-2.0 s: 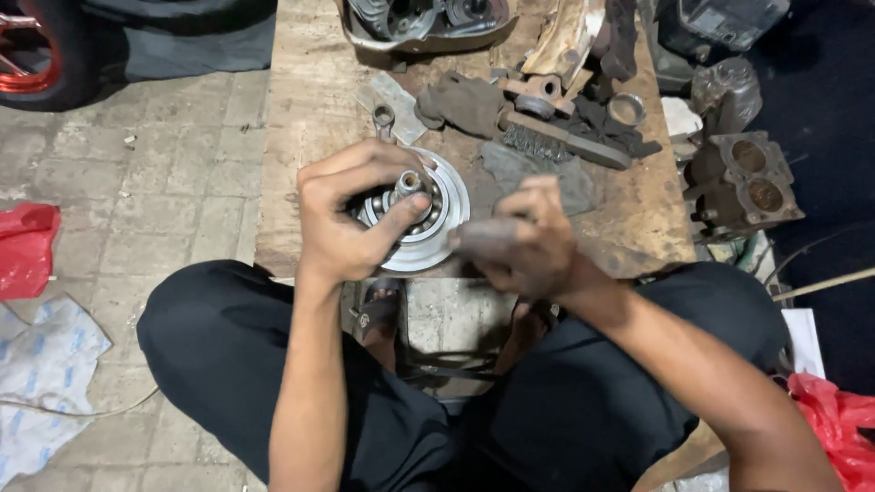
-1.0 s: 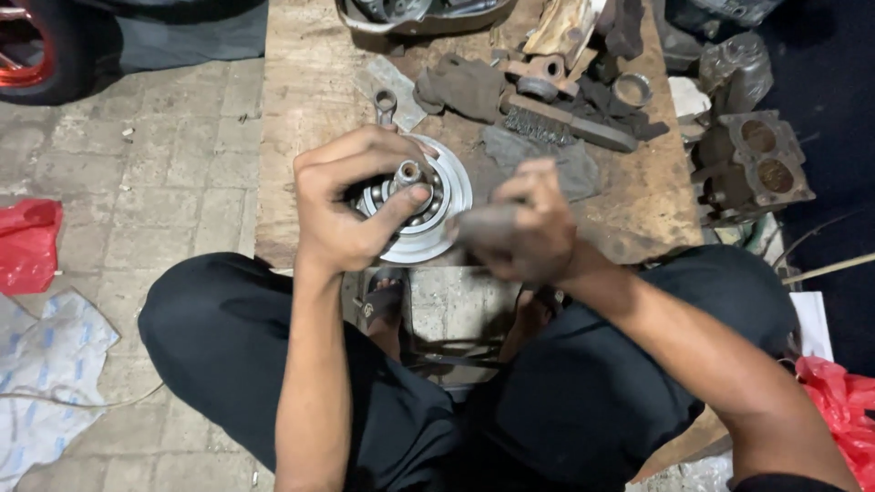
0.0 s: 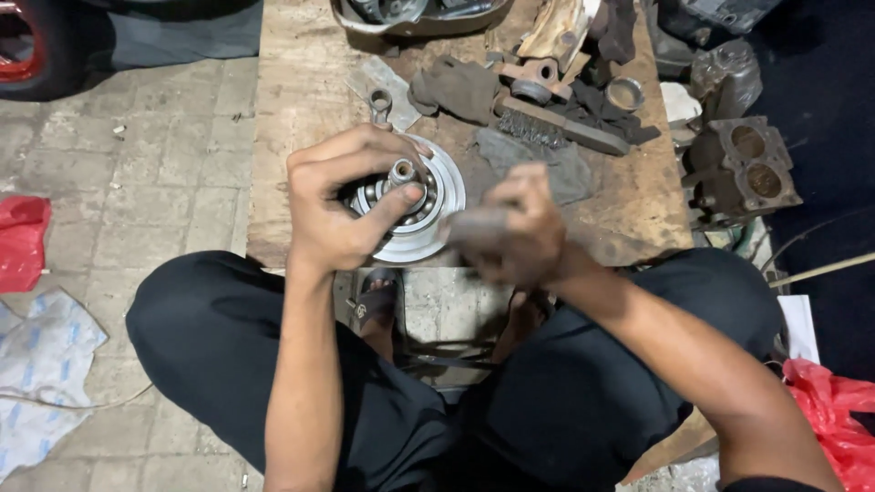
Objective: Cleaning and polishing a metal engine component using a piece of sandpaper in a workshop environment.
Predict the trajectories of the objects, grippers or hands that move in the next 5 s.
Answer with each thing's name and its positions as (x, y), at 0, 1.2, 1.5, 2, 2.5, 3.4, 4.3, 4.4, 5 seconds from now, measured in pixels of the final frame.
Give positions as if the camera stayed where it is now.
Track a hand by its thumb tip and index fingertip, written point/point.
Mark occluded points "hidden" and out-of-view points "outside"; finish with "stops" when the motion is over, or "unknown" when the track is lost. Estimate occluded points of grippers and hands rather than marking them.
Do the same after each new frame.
metal crankshaft with bearing and connecting rod: (406, 195) (408, 188) (409, 186) (404, 183) (406, 182) (409, 181) (405, 176) stops
small piece of dark sandpaper: hidden hidden hidden (445, 216) (462, 182) hidden (439, 226) stops
left hand: (428, 184)/(417, 181) (426, 167)/(416, 169) (426, 160)/(418, 163) (421, 153)/(410, 157) (422, 149)/(414, 153) (420, 163)/(410, 137) (422, 150)/(408, 133) stops
right hand: (451, 250)/(467, 229) (465, 242)/(471, 232) (457, 221)/(460, 224) (458, 225)/(447, 219) (475, 185)/(469, 191) (466, 197)/(453, 198) (452, 231)/(434, 227) (453, 216)/(443, 212) (444, 234)/(436, 224)

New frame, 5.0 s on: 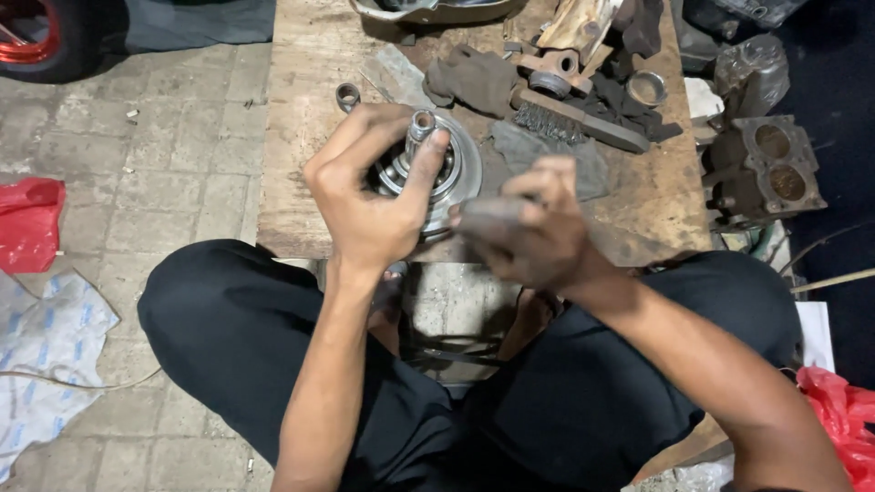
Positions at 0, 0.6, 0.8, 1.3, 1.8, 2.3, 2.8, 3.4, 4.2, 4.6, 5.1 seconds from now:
metal crankshaft with bearing and connecting rod: (422, 168) (421, 165) (425, 166) (424, 167) (424, 165) (424, 167) (428, 167) (429, 180) (427, 191) stops
small piece of dark sandpaper: (453, 221) (468, 185) (473, 172) (453, 214) (477, 173) (461, 206) (479, 171) (479, 188) (467, 224) (464, 230) hidden
left hand: (442, 138)/(427, 123) (438, 131)/(423, 119) (445, 135)/(428, 120) (443, 136)/(429, 122) (442, 132)/(428, 119) (445, 134)/(429, 122) (448, 139)/(433, 123) (447, 161)/(439, 139) (441, 186)/(442, 158) stops
right hand: (460, 228)/(453, 217) (473, 199)/(464, 199) (491, 167)/(478, 173) (469, 216)/(455, 212) (494, 176)/(483, 170) (473, 208)/(464, 210) (493, 168)/(483, 172) (494, 188)/(481, 189) (471, 228)/(464, 229) (477, 232)/(462, 236) (483, 209)/(470, 211)

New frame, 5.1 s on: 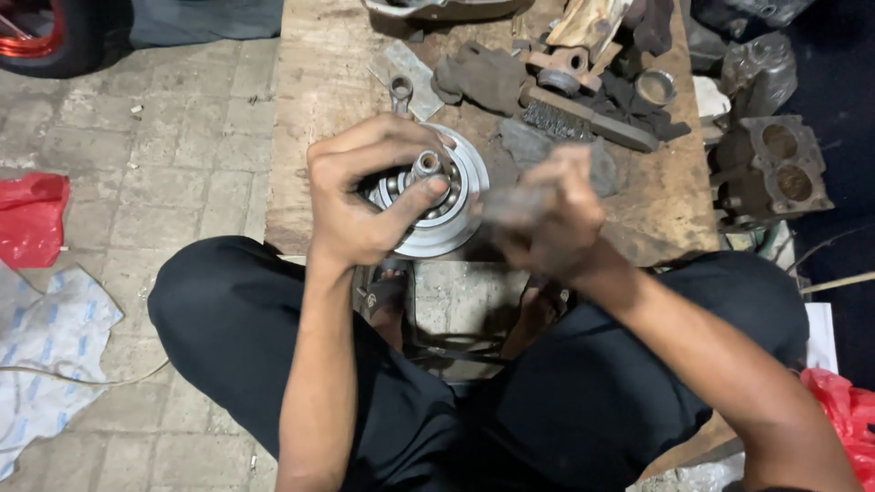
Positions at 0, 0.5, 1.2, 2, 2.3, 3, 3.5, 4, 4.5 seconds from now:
metal crankshaft with bearing and connecting rod: (429, 190) (431, 185) (433, 187) (428, 188) (426, 191) (431, 195) (442, 175) (436, 180) (435, 179)
small piece of dark sandpaper: hidden hidden (486, 184) (462, 239) (467, 226) (482, 195) (486, 179) (458, 234) hidden
left hand: (441, 187)/(444, 163) (442, 182)/(446, 159) (451, 182)/(450, 159) (441, 186)/(442, 163) (443, 190)/(444, 164) (451, 205)/(444, 175) (458, 154)/(453, 149) (454, 165)/(449, 152) (450, 159)/(449, 141)
right hand: (486, 208)/(473, 210) (484, 210)/(473, 207) (503, 179)/(490, 188) (466, 252)/(461, 248) (481, 220)/(468, 229) (495, 202)/(483, 203) (498, 180)/(492, 182) (464, 244)/(459, 242) (502, 183)/(497, 187)

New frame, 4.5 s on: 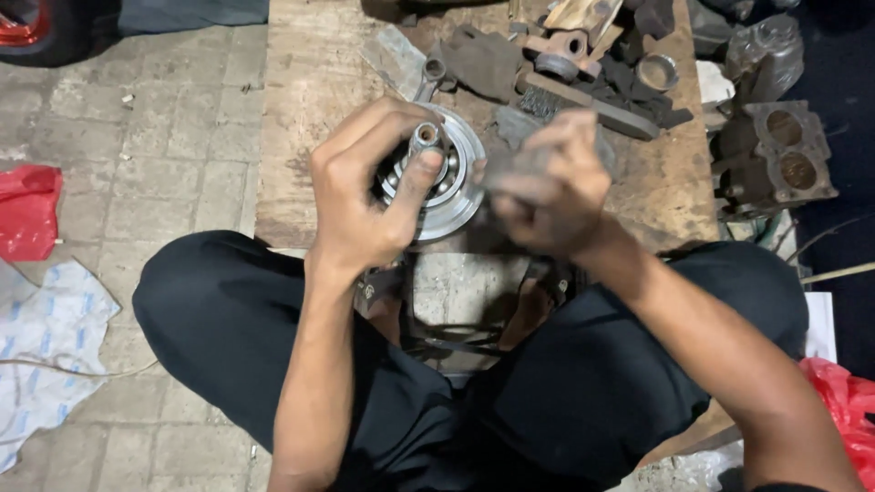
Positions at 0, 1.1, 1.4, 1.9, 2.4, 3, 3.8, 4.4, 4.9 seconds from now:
small piece of dark sandpaper: hidden (464, 230) (459, 228) hidden hidden (465, 224) (482, 181) (476, 184) (455, 225)
left hand: (441, 150)/(441, 131) (448, 169)/(443, 153) (444, 165)/(440, 147) (448, 165)/(443, 144) (442, 164)/(441, 142) (441, 167)/(439, 146) (442, 159)/(442, 140) (437, 160)/(441, 138) (433, 161)/(436, 144)
right hand: (497, 174)/(492, 179) (471, 236)/(461, 237) (470, 235)/(459, 238) (502, 187)/(488, 190) (491, 200)/(472, 203) (484, 215)/(464, 228) (487, 186)/(487, 186) (488, 183)/(482, 190) (467, 234)/(455, 232)

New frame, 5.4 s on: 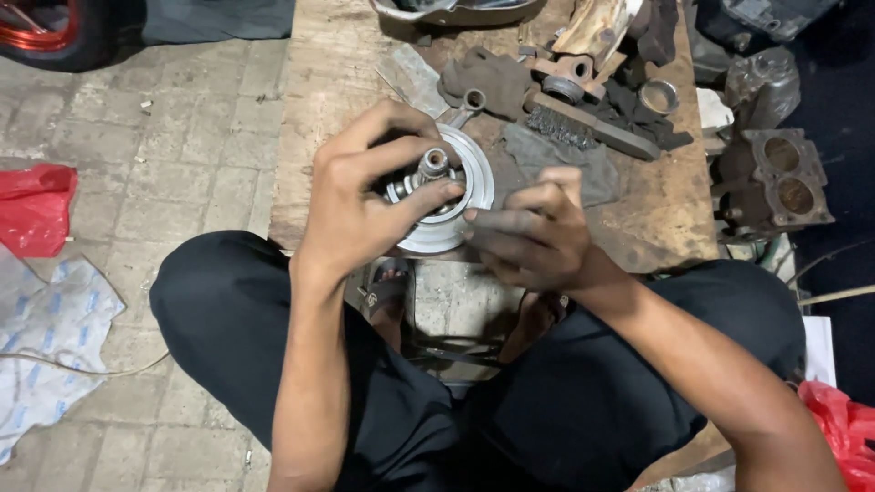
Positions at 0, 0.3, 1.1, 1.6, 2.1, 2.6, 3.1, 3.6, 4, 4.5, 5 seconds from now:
small piece of dark sandpaper: (468, 225) hidden hidden hidden (463, 234) (484, 191) (479, 206) (474, 221) (471, 232) (492, 181) (460, 231)
left hand: (458, 192)/(450, 156) (451, 172)/(437, 155) (451, 172)/(437, 160) (453, 175)/(438, 159) (453, 170)/(441, 159) (458, 173)/(445, 159) (458, 180)/(449, 164) (463, 174)/(448, 155) (458, 174)/(445, 158) (459, 165)/(447, 147) (453, 157)/(440, 149)
right hand: (478, 233)/(467, 231) (494, 192)/(481, 194) (482, 209)/(468, 213) (499, 202)/(489, 204) (469, 246)/(457, 236) (498, 198)/(489, 194) (492, 225)/(470, 222) (500, 198)/(520, 183) (481, 241)/(469, 238) (497, 197)/(494, 187) (465, 260)/(457, 242)

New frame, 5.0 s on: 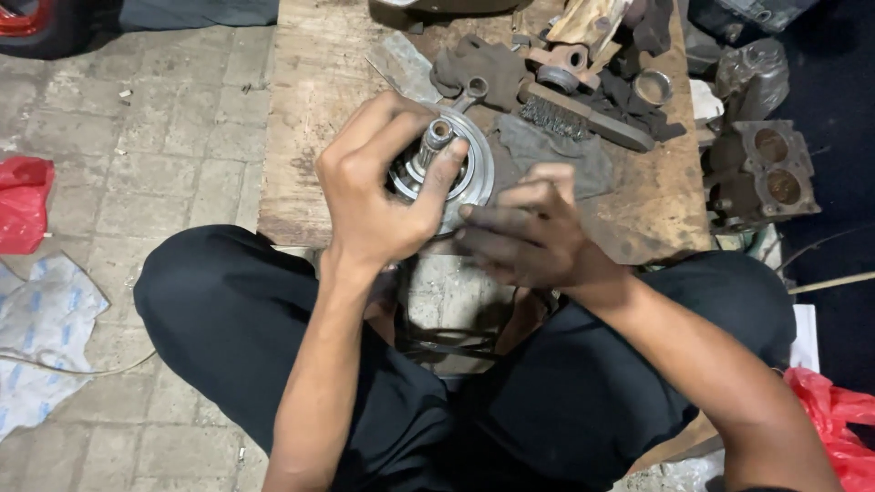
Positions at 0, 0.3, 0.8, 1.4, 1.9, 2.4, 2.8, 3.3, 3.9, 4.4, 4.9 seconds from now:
small piece of dark sandpaper: (462, 223) (464, 214) (490, 165) (475, 190) (463, 211) (493, 168) hidden hidden hidden (523, 151) (486, 210)
left hand: (458, 146)/(444, 137) (462, 141)/(445, 129) (466, 133)/(449, 117) (465, 134)/(446, 120) (463, 138)/(444, 125) (467, 134)/(451, 123) (460, 139)/(444, 122) (461, 145)/(445, 128) (464, 161)/(456, 139) (454, 173)/(448, 153) (459, 176)/(456, 153)
right hand: (467, 253)/(458, 234) (477, 225)/(455, 220) (504, 173)/(496, 168) (512, 172)/(499, 176) (474, 220)/(460, 216) (510, 171)/(501, 174) (494, 192)/(479, 200) (498, 182)/(498, 184) (503, 213)/(487, 206) (528, 167)/(529, 152) (495, 207)/(483, 205)

